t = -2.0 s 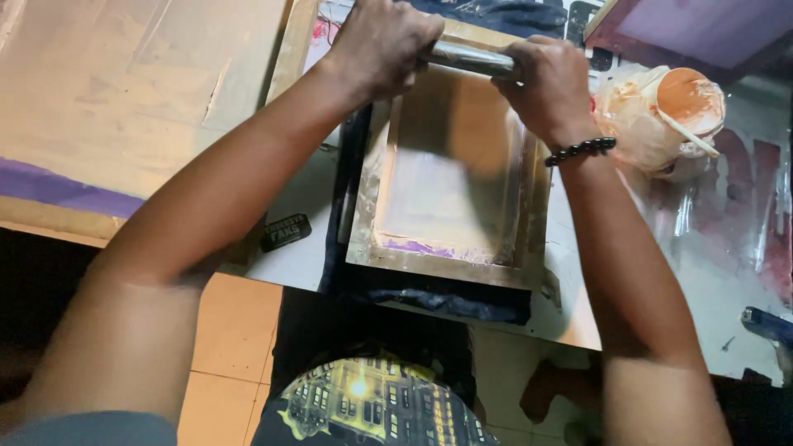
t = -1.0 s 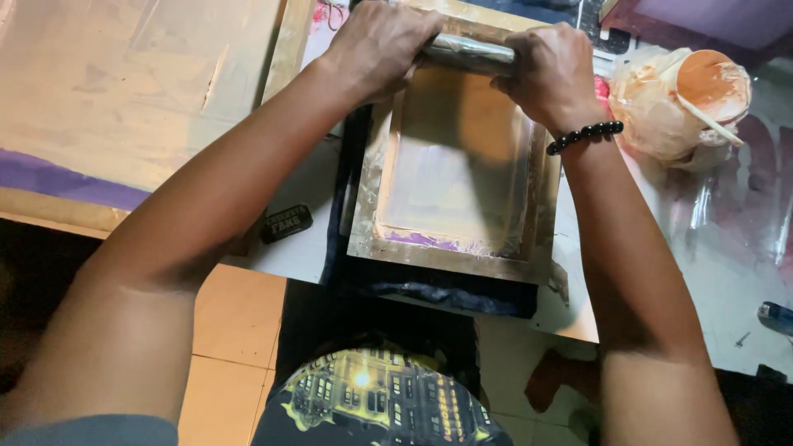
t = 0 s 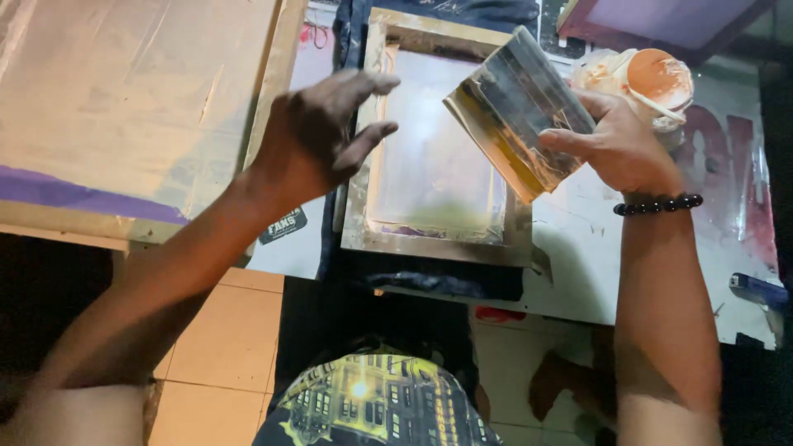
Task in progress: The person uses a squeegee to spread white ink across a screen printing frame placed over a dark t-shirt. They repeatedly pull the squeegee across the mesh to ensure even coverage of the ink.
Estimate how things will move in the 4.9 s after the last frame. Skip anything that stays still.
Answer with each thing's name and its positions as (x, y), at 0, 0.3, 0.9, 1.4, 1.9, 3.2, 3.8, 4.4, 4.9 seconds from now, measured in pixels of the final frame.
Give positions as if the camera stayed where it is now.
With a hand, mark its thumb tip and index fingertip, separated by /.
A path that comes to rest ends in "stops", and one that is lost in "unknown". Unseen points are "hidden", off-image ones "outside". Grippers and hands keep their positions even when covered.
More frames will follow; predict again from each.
metal-handled squeegee: (520, 115) (524, 138) (552, 174) (551, 166) (539, 171) (527, 175) (527, 177) (525, 177) (532, 173)
left hand: (390, 130)/(390, 90) (397, 176)/(403, 146) (435, 200)/(443, 171) (441, 195)/(419, 200) (494, 184)/(493, 96) (497, 200)/(482, 137) (492, 185)/(483, 94) (498, 204)/(485, 112) (446, 180)/(458, 142)
right hand: (537, 132)/(540, 106) (528, 141)/(526, 126) (578, 176)/(530, 171) (582, 174)/(538, 181) (561, 178)/(507, 157) (556, 185)/(526, 200) (552, 185)/(519, 195) (553, 187)/(518, 194) (557, 185)/(514, 160)

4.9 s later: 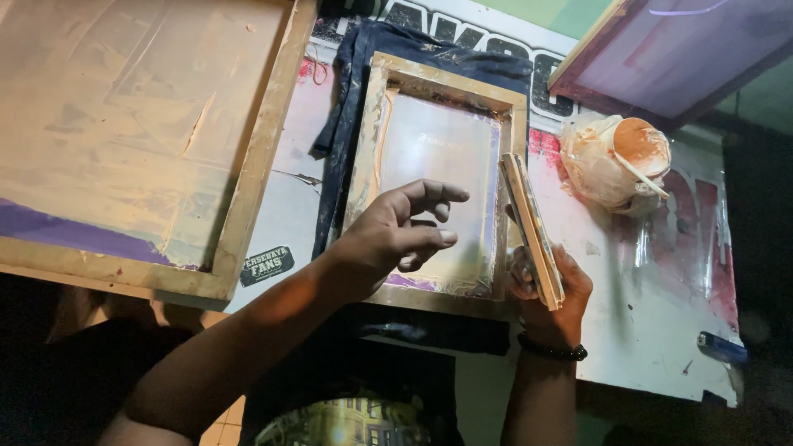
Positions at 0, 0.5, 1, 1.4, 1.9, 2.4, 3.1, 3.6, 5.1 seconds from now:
metal-handled squeegee: (532, 230) (533, 230) (548, 234) (543, 236) (542, 239) (550, 220) (568, 206) (569, 206) (505, 133)
left hand: (453, 241)/(465, 201) (445, 225)/(448, 183) (322, 189)/(361, 171) (323, 225)/(358, 214) (326, 231)/(346, 228) (413, 247)/(446, 214) (482, 293)/(436, 267) (481, 276)/(453, 260) (505, 73)/(519, 25)
right hand: (557, 247)/(513, 214) (561, 241)/(524, 241) (575, 248)/(541, 240) (572, 252)/(542, 246) (568, 255)/(541, 247) (574, 244)/(520, 207) (587, 245)/(516, 206) (590, 242)/(519, 208) (532, 146)/(524, 130)

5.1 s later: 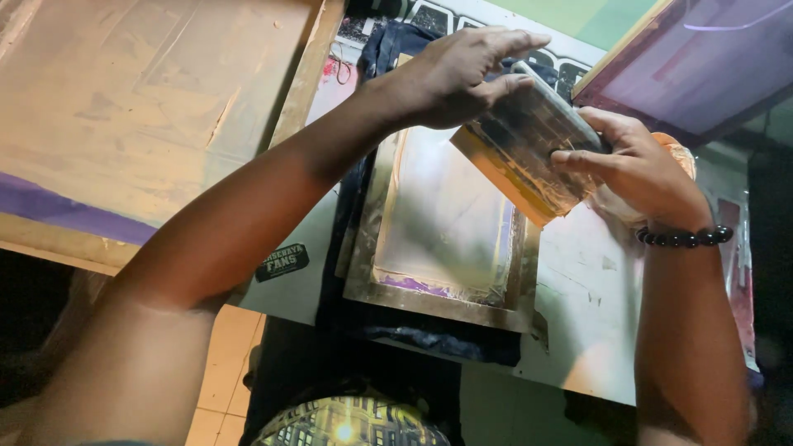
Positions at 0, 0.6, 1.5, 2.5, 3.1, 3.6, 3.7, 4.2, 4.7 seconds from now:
metal-handled squeegee: (527, 144) (478, 155) (483, 137) (458, 179) (481, 132) (467, 244) (476, 234) (470, 224) (479, 123)
left hand: (531, 83)/(548, 35) (454, 136)/(469, 132) (448, 119)/(455, 133) (420, 193)/(427, 184) (445, 134)/(450, 119) (434, 244)/(435, 237) (439, 230)/(439, 225) (435, 213)/(429, 223) (430, 121)/(477, 103)
right hand: (554, 159)/(546, 141) (490, 173)/(495, 146) (516, 163)/(512, 142) (485, 210)/(474, 173) (489, 151)/(498, 134) (484, 259)/(480, 243) (490, 258)/(490, 237) (495, 243)/(483, 217) (476, 148)/(489, 122)

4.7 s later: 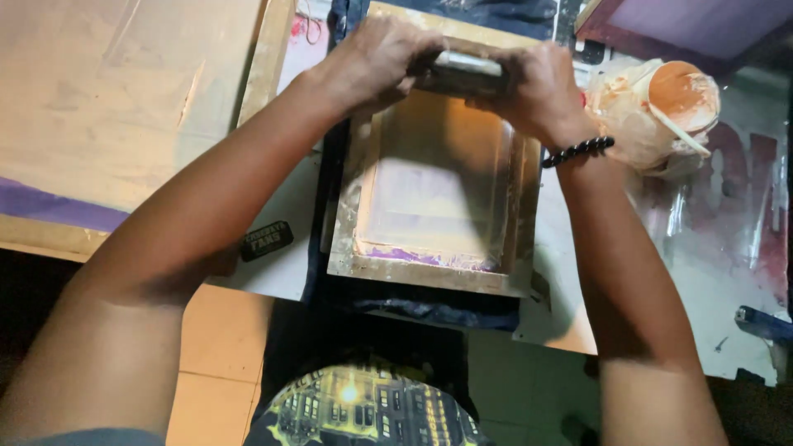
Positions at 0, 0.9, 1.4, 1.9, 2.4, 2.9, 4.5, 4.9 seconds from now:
metal-handled squeegee: (466, 72) (455, 135) (465, 68) (462, 189) (447, 129) (465, 69) (511, 193) (508, 209)
left hand: (410, 75)/(460, 48) (416, 135)/(418, 151) (418, 59)/(431, 53) (418, 192)/(414, 186) (406, 122)/(409, 141) (408, 71)/(427, 58) outside (344, 278)/(315, 227)
right hand: (465, 101)/(478, 70) (493, 168)/(476, 130) (494, 97)/(502, 82) (474, 205)/(476, 192) (485, 152)/(468, 129) (484, 91)/(500, 85) (518, 219)/(532, 213) (538, 263)/(560, 239)

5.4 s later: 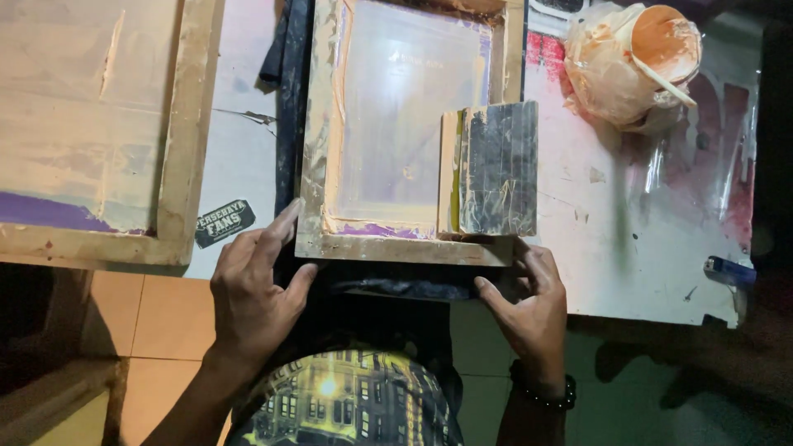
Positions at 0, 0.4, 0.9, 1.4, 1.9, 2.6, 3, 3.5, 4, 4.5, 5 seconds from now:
metal-handled squeegee: (489, 170) (495, 158) (507, 150) (507, 155) (506, 154) (494, 163) (492, 128) (508, 126) (506, 116) (483, 148) (485, 144)
small wooden screen printing frame: (413, 116) (406, 116) (418, 111) (418, 111) (414, 112) (407, 112) (411, 75) (412, 76) (411, 73) (411, 93) (415, 80)
left hand: (304, 266)/(294, 205) (281, 266)/(262, 210) (269, 271)/(290, 202) (318, 249)/(289, 194) (320, 245)/(249, 160) (299, 233)/(290, 184) (304, 198)/(293, 154) (302, 192)/(287, 158) (290, 201)/(285, 168) (307, 274)/(275, 224) (313, 251)/(292, 211)
right hand: (478, 277)/(497, 247) (480, 276)/(515, 235) (475, 247)/(548, 233) (550, 250)/(559, 234) (486, 257)/(560, 215) (511, 252)/(509, 223) (506, 217)/(495, 198) (539, 215)/(526, 214) (551, 220)/(517, 224) (491, 284)/(510, 256) (472, 269)/(491, 249)

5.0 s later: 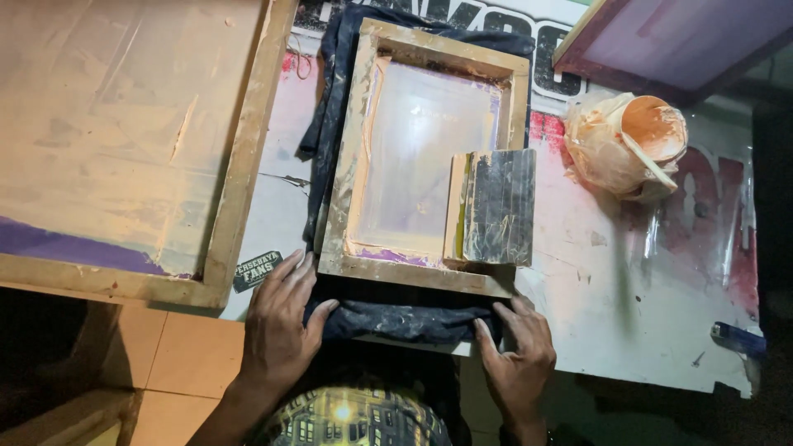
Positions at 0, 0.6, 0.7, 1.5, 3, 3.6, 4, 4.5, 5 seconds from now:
metal-handled squeegee: (491, 208) (493, 191) (494, 183) (506, 79) (439, 178) (450, 94) (443, 77) (439, 178) (432, 90)
dark navy t-shirt: (404, 320) (405, 304) stops
left hand: (332, 298)/(316, 261) (337, 290)/(321, 244) (331, 296)/(319, 247) (445, 76)/(495, 27) (396, 170)/(414, 163) (399, 89)/(430, 82) (407, 65)/(418, 70) (386, 161)/(408, 165) (387, 101)/(408, 77)
right hand: (478, 321)/(496, 303) (477, 305)/(495, 283) (486, 310)/(505, 284) (509, 96)/(522, 65) (450, 185)/(453, 174) (476, 115)/(459, 82) (445, 90)/(456, 78) (456, 187)/(465, 182) (441, 108)/(449, 98)

